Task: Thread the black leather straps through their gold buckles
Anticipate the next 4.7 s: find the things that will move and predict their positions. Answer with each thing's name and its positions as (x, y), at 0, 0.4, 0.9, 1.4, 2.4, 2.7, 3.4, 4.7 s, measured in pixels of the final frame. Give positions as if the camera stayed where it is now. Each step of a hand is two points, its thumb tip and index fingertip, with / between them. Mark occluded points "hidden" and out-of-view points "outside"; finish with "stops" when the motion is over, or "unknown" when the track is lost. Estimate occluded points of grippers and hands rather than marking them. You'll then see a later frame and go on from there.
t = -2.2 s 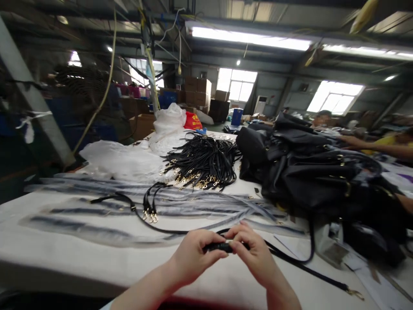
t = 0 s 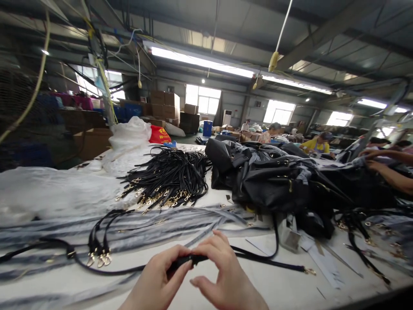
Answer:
black leather strap with gold buckle and clasps: (200, 257) (198, 264) (192, 265) (182, 275) (191, 279) (190, 277) (187, 263) (181, 262)
left hand: (194, 263)/(194, 263) (195, 266)/(181, 280) (170, 254)/(172, 266) (178, 307)/(178, 279) (194, 285)/(188, 275) (196, 279)/(193, 269) (137, 265)/(136, 259) (115, 287)/(119, 274)
right hand: (195, 281)/(190, 259) (195, 272)/(189, 268) (202, 263)/(205, 259) (189, 273)/(183, 279) (192, 271)/(202, 285) (195, 265)/(199, 281) (214, 260)/(214, 249) (207, 257)/(208, 252)

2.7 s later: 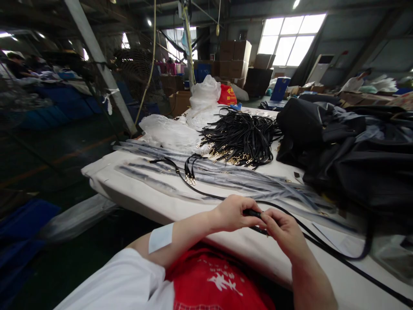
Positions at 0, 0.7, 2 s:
black leather strap with gold buckle and clasps: (265, 220) (262, 209) (243, 206)
left hand: (264, 224)/(259, 216) (221, 191)/(218, 188) (199, 198)/(200, 192)
right hand: (264, 214)/(263, 227) (280, 220)/(279, 212) (264, 215)/(264, 211)

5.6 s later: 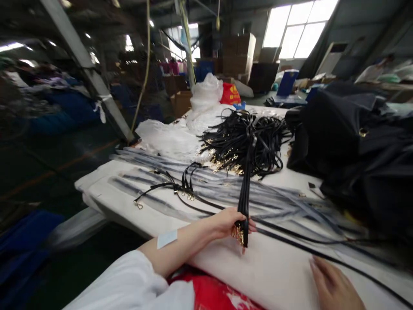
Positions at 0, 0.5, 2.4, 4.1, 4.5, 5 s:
bunch of black straps with gold clasps: (245, 196) (250, 204) hidden (254, 203) stops
long black leather strap: hidden (263, 244) (307, 258) (313, 262) (292, 249) (292, 247)
short black strap with gold buckle: hidden hidden hidden hidden (232, 242) (251, 236)
left hand: (248, 219)/(253, 221) (261, 233)/(259, 231) unknown
right hand: (312, 269)/(312, 261) (262, 253)/(261, 259) (281, 259)/(275, 241) (265, 253)/(262, 259) (298, 258)/(294, 255) (297, 253)/(295, 249)

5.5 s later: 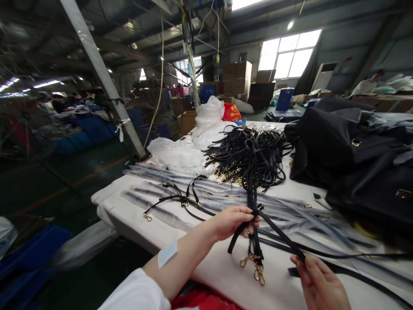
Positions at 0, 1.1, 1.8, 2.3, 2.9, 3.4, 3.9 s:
long black leather strap: (297, 251) (289, 251) (318, 259) (325, 264) (325, 261) (327, 265) (319, 270)
short black strap with gold buckle: (244, 226) (249, 225) (269, 248) (268, 245) (268, 244) (269, 243) (275, 247)
left hand: (253, 218)/(258, 221) (254, 218)/(251, 230) (273, 260)/(286, 267) (272, 254)/(283, 260) (280, 247)/(277, 257) (281, 246)/(274, 253) (283, 248)/(276, 253)
right hand: (304, 258)/(301, 257) (294, 256)/(290, 253) (328, 265)/(308, 250) (331, 261)/(310, 247) (330, 255)/(305, 248) (330, 259)/(306, 251) (300, 257)/(300, 253)

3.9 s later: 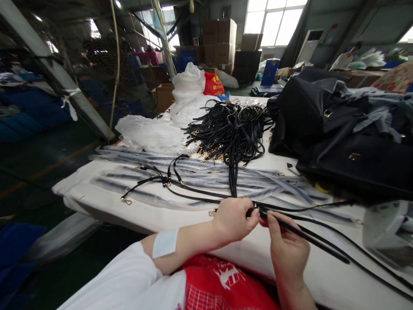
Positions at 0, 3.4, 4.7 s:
long black leather strap: (284, 224) (280, 228) (275, 221)
short black strap with gold buckle: (250, 212) (259, 218) (255, 216)
left hand: (257, 211)/(250, 217) (273, 225)/(269, 219) (268, 229)/(269, 222)
right hand: (270, 216)/(270, 214) (264, 230)/(268, 217) (276, 224)/(276, 219)

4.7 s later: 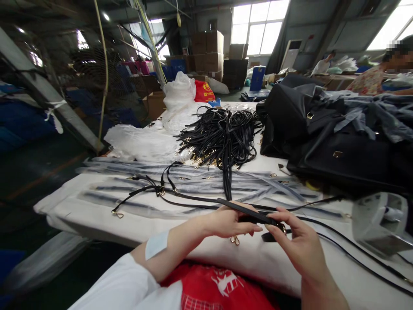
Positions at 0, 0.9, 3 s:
long black leather strap: (268, 221) (261, 223) (269, 232)
short black strap with gold buckle: (248, 219) (237, 209) (251, 221)
left hand: (261, 231)/(262, 223) (248, 220)/(248, 212) (263, 230)/(263, 226)
right hand: (269, 224)/(269, 219) (261, 220)/(261, 233) (261, 227)/(266, 239)

